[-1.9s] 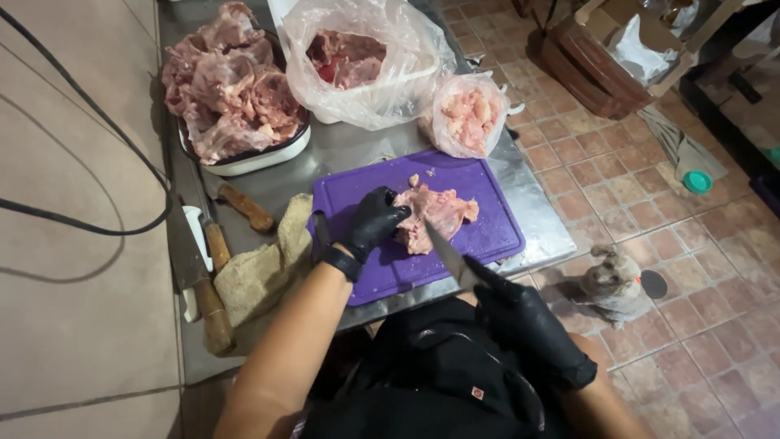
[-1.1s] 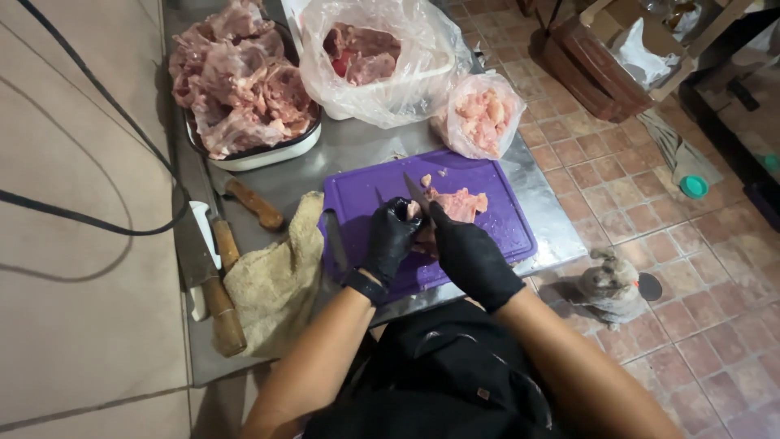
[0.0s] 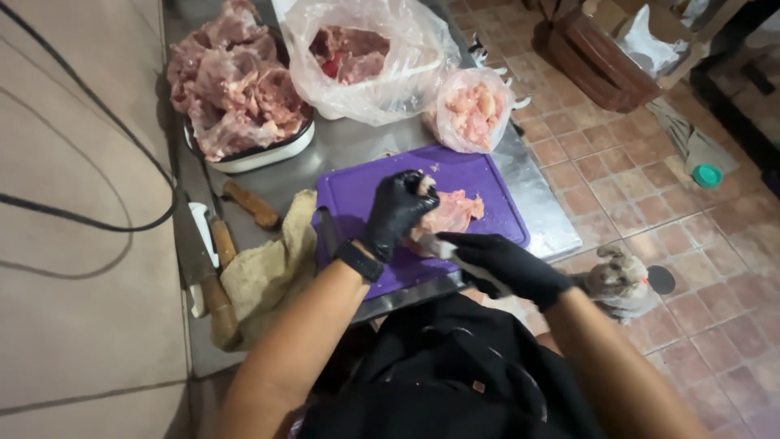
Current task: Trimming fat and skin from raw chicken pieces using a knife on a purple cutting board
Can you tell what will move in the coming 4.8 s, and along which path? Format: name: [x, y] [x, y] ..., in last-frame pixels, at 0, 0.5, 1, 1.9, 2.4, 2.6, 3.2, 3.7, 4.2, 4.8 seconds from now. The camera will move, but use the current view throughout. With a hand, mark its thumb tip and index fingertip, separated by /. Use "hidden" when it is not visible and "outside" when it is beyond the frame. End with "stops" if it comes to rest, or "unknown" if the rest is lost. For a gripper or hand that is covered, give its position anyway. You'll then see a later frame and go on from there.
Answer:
white-handled knife: [442, 249] [470, 253] [504, 263] [446, 236] [457, 219] [459, 227] [420, 230] [455, 225] [448, 208] [456, 240]
raw chicken piece: [444, 219] [430, 221] [430, 221] [418, 228] [413, 235] [393, 221] [391, 223] [362, 193] [356, 171] [356, 171]
strip of chicken fat: [425, 185] [482, 84] hidden hidden hidden hidden hidden hidden hidden hidden
small lump of chicken fat: [419, 177] [419, 177] [419, 177] [419, 177] [419, 177] [419, 177] [419, 177] [419, 177] [428, 178] [468, 180]
left hand: [437, 196]/[432, 187] [478, 88]/[485, 89] [458, 146]/[476, 114] [419, 249]/[402, 189] [418, 247]/[378, 193] [399, 255]/[357, 202] [404, 249]/[356, 197] [364, 209]/[328, 154] [429, 183]/[438, 165] [463, 178]/[475, 173]
right hand: [456, 250]/[444, 246] [492, 265]/[475, 240] [514, 288]/[513, 254] [461, 273]/[457, 233] [468, 237]/[463, 207] [466, 243]/[464, 216] [427, 253]/[425, 221] [467, 251]/[465, 220] [454, 220]/[456, 203] [474, 276]/[470, 239]

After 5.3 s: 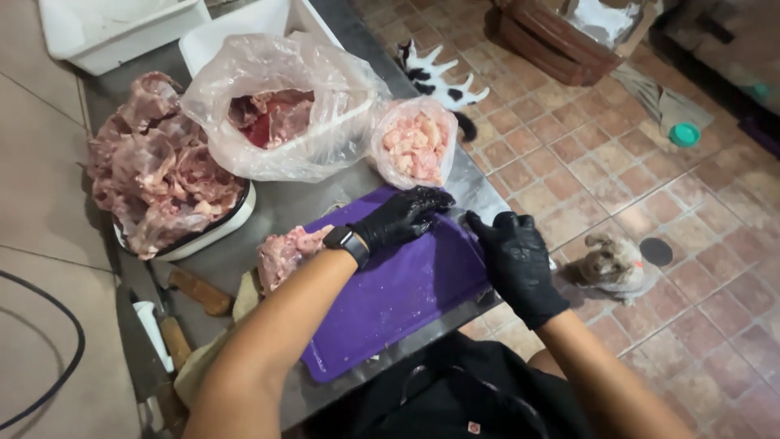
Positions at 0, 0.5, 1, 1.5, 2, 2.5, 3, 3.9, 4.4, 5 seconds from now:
white-handled knife: [462, 222] [431, 153] [496, 250] [391, 307] [408, 293] [410, 321] [397, 356] [437, 195] [405, 281] [392, 271]
raw chicken piece: [288, 254] [288, 254] [288, 254] [350, 292] [376, 294] [386, 282] [361, 284] [334, 273] [354, 283] [345, 280]
pale chicken skin trimming: hidden hidden hidden hidden hidden [376, 305] [371, 309] [425, 163] hidden hidden
left hand: [437, 218]/[451, 201] [428, 188]/[419, 129] [353, 185]/[342, 167] [359, 273]/[349, 240] [396, 271]/[388, 247] [396, 253]/[385, 243] [377, 266]/[365, 256] [359, 287]/[326, 239] [359, 297]/[333, 250] [357, 297]/[339, 245]
right hand: [482, 239]/[466, 213] [450, 163]/[444, 149] [526, 298]/[509, 261] [449, 317]/[409, 308] [447, 289]/[411, 289] [431, 359]/[418, 318] [407, 360]/[396, 331] [443, 242]/[442, 203] [413, 301]/[425, 296] [392, 287]/[410, 283]

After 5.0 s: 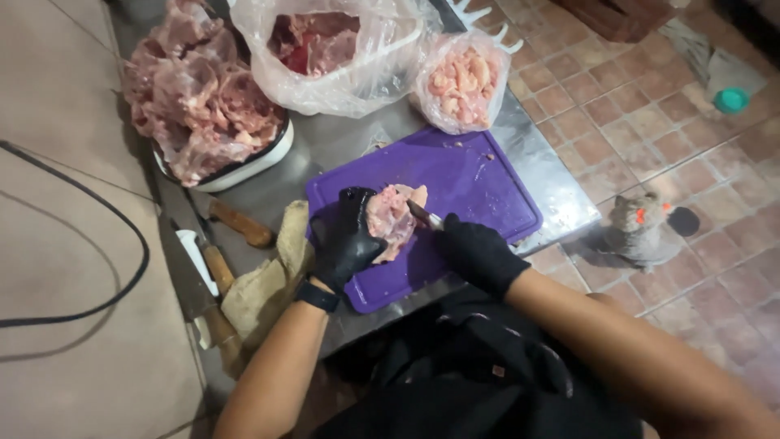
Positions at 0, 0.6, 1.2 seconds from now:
white-handled knife: [430, 219] [416, 214] [411, 207]
raw chicken piece: [392, 219] [353, 209] [203, 89]
left hand: [395, 242]/[379, 190] [327, 224]/[358, 172] [218, 137]/[164, 35]
right hand: [431, 235]/[447, 233] [423, 231]/[432, 212] [427, 230]/[441, 217]

